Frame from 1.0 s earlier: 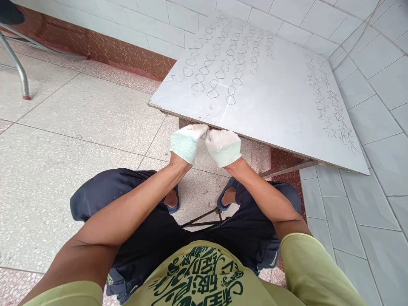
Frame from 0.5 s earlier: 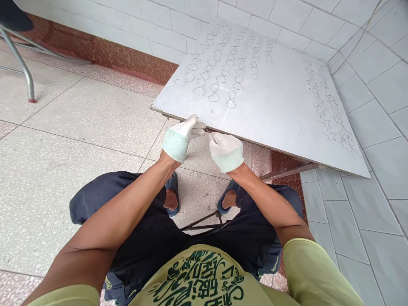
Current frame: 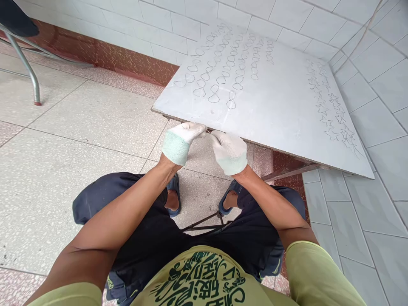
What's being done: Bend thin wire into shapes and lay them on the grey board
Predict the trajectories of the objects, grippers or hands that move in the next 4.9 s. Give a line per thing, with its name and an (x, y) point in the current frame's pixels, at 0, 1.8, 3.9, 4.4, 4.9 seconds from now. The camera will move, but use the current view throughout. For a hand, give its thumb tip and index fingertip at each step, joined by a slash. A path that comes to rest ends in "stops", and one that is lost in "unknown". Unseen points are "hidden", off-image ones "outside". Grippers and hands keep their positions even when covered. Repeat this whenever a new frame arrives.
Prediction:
right hand: (209, 134)/(209, 138) (210, 139)/(208, 151) (205, 157)/(209, 166) (205, 155)/(211, 163) (206, 150)/(206, 159)

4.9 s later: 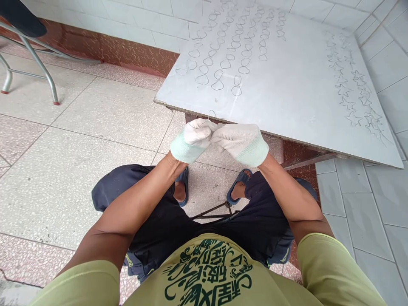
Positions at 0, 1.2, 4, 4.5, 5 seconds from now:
thin bent wire piece: (213, 118) (207, 111) (203, 109) (200, 107) (203, 108)
right hand: (210, 140)/(210, 150) (210, 128)/(205, 140) (210, 122)/(205, 131) (205, 126)/(202, 131) (211, 119)/(208, 132)

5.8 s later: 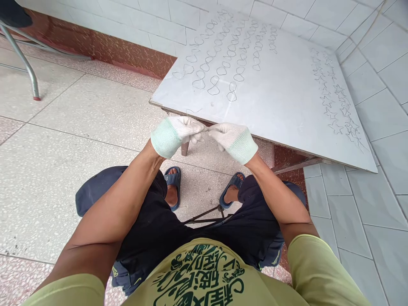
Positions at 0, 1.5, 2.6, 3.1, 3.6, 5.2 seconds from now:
thin bent wire piece: (199, 120) (199, 120) (196, 117) (199, 138) (202, 119) (209, 125)
left hand: (209, 129)/(197, 136) (205, 133)/(199, 136) (202, 131)/(194, 136) (204, 148)/(196, 147) (206, 127)/(199, 134) (208, 136)/(195, 143)

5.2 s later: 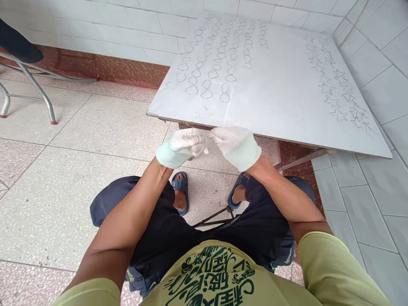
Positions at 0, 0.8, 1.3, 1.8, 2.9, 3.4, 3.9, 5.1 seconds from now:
thin bent wire piece: (204, 128) (203, 123) (200, 121) (200, 121) (201, 125) (202, 128) (203, 131) (200, 127)
left hand: (202, 140)/(193, 148) (202, 137)/(199, 140) (203, 126)/(195, 139) (206, 125)/(198, 140) (210, 129)/(201, 143) (211, 132)/(206, 143) unknown
right hand: (206, 137)/(208, 145) (209, 127)/(210, 144) (209, 125)/(208, 133) (200, 129)/(202, 139) (203, 135)/(201, 141) (205, 133)/(203, 142) (204, 140)/(204, 145) (198, 139)/(205, 146)

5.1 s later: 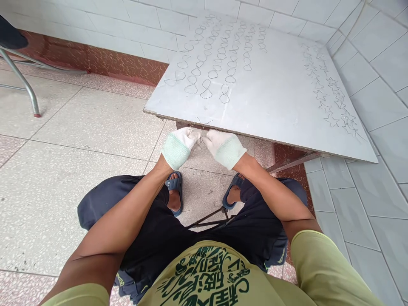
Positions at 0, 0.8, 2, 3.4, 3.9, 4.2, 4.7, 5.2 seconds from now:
thin bent wire piece: (198, 127) (199, 128) (201, 127) (204, 120) (202, 122) (197, 121) (197, 125) (197, 127)
left hand: (201, 132)/(196, 144) (205, 131)/(194, 145) (201, 131)/(197, 144) (204, 129)/(195, 144) (206, 127)/(197, 142) (204, 123)/(193, 143) (208, 131)/(195, 145) (208, 134)/(196, 147)
right hand: (196, 139)/(203, 146) (197, 130)/(201, 141) (207, 126)/(202, 132) (210, 116)/(210, 123) (204, 121)/(208, 131) (199, 134)/(207, 145) (202, 130)/(208, 141) (202, 133)/(208, 146)

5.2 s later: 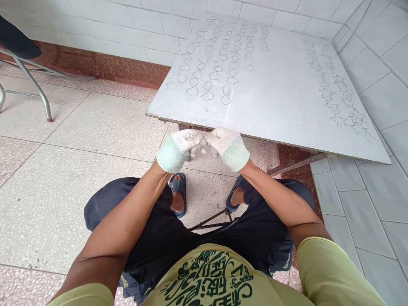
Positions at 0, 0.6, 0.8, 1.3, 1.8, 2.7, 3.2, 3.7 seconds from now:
thin bent wire piece: (199, 129) (199, 132) (198, 133) (201, 135) (205, 136) (204, 133) (201, 131) (202, 135)
left hand: (209, 136)/(198, 149) (207, 143)/(191, 155) (209, 142)/(195, 152) (208, 147)/(202, 155) (217, 144)/(206, 150) (210, 143)/(199, 152) (205, 143)/(198, 151) (205, 142)/(197, 150)
right hand: (204, 135)/(210, 148) (205, 137)/(212, 149) (204, 136)/(211, 149) (207, 127)/(210, 134) (212, 136)/(212, 140) (212, 130)/(214, 141) (212, 135)/(209, 136) unknown

